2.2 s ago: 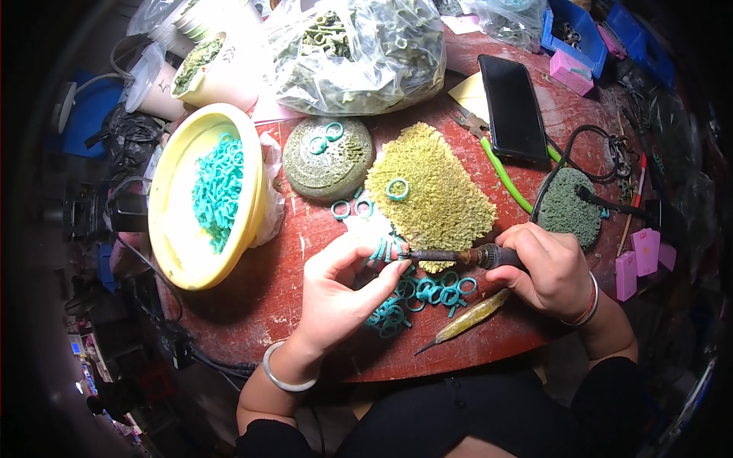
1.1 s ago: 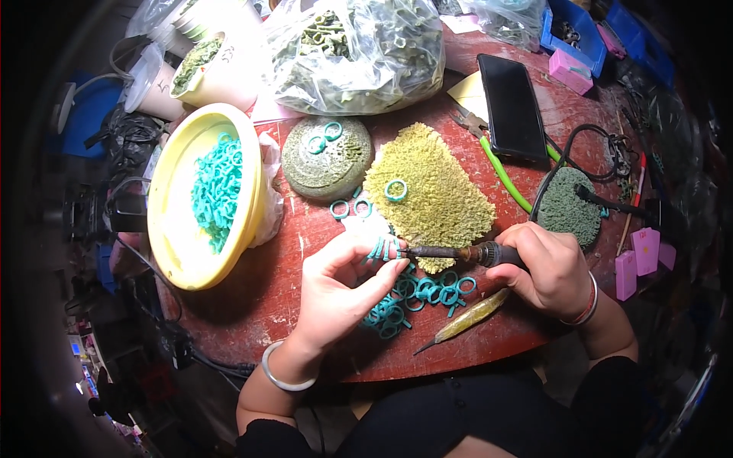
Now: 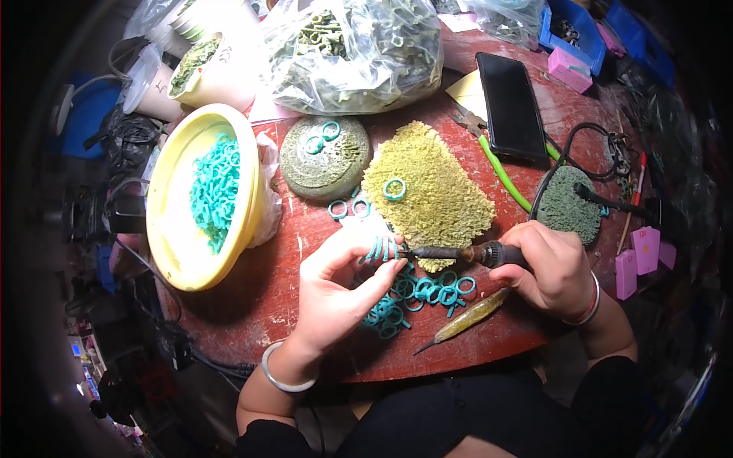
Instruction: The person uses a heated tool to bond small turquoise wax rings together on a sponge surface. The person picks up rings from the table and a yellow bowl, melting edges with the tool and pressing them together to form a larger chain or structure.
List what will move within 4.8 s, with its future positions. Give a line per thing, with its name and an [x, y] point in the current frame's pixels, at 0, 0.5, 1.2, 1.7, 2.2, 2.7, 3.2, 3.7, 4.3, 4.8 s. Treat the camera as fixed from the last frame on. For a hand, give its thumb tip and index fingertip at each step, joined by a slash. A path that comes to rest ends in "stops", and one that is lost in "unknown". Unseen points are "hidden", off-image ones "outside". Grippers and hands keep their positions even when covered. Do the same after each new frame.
soldering iron with black handle: [478, 254] [472, 256] [486, 244] [481, 249] [487, 245] [476, 257] [484, 240] [491, 223] stops
bunch of turquoise wax rings: [384, 247] [384, 247] [385, 253] [389, 259] [352, 261] [386, 258] [386, 258] [363, 253] hidden hidden
left hand: [397, 267]/[396, 251] [397, 266]/[396, 252] [397, 267]/[395, 251] [393, 270]/[398, 254] [362, 254]/[357, 254] [386, 268]/[390, 253] [384, 267]/[389, 254] [361, 256]/[361, 240] [221, 216]/[214, 209] [387, 271]/[380, 261]

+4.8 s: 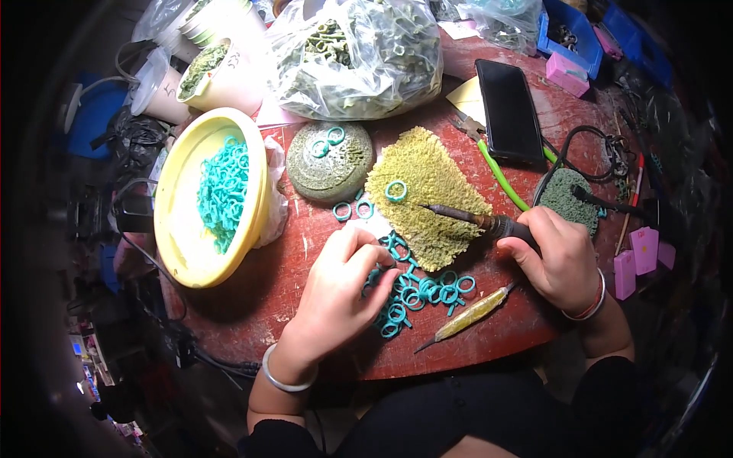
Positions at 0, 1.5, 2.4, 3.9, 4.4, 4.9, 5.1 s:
soldering iron with black handle: [491, 223] [472, 256] [485, 239] [487, 225] [473, 254] stops
left hand: [389, 272]/[382, 262] [399, 270]/[399, 249] stops
right hand: [499, 245]/[523, 232] [481, 277]/[505, 251] [494, 261]/[518, 238] [497, 247]/[523, 230] [480, 277]/[505, 248] stops

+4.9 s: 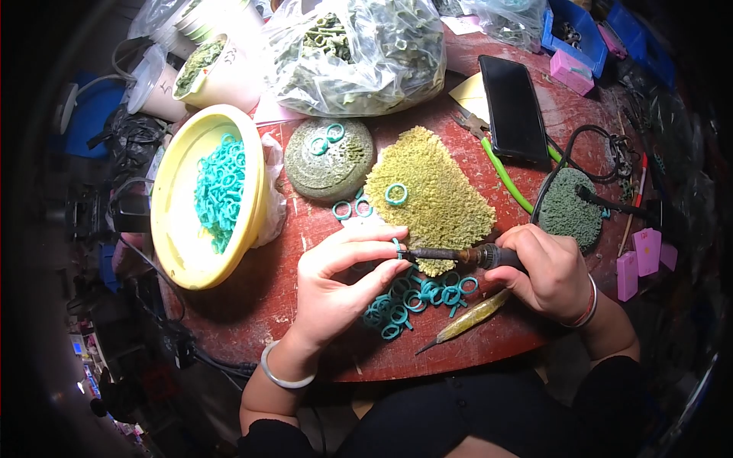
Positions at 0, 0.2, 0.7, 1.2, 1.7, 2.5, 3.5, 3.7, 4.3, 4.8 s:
soldering iron with black handle: [472, 255] [472, 255] [481, 252] [478, 256] [471, 256] [487, 233] [483, 251] [478, 252] stops
right hand: [482, 278]/[508, 251] [483, 277]/[509, 251] [486, 274]/[513, 248] [483, 279]/[510, 252] [482, 277]/[507, 252] [496, 256]/[521, 237] [487, 277]/[508, 250] stops

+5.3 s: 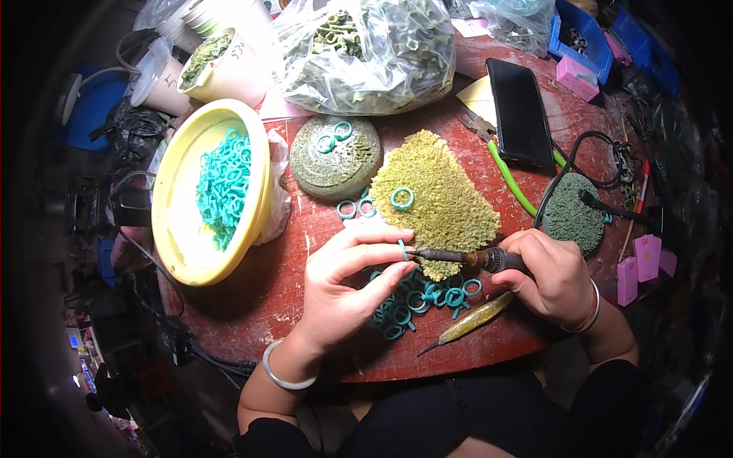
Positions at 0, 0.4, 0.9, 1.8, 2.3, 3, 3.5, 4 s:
soldering iron with black handle: [479, 259] [488, 253] [488, 237] [483, 256] [481, 259] [490, 248] [481, 258] [480, 258]
right hand: [489, 281]/[509, 253] [494, 276]/[514, 250] [500, 257]/[525, 243] [489, 278]/[514, 253] [489, 281]/[514, 255] [499, 269]/[524, 247] [490, 280]/[515, 255] [491, 281]/[515, 255]

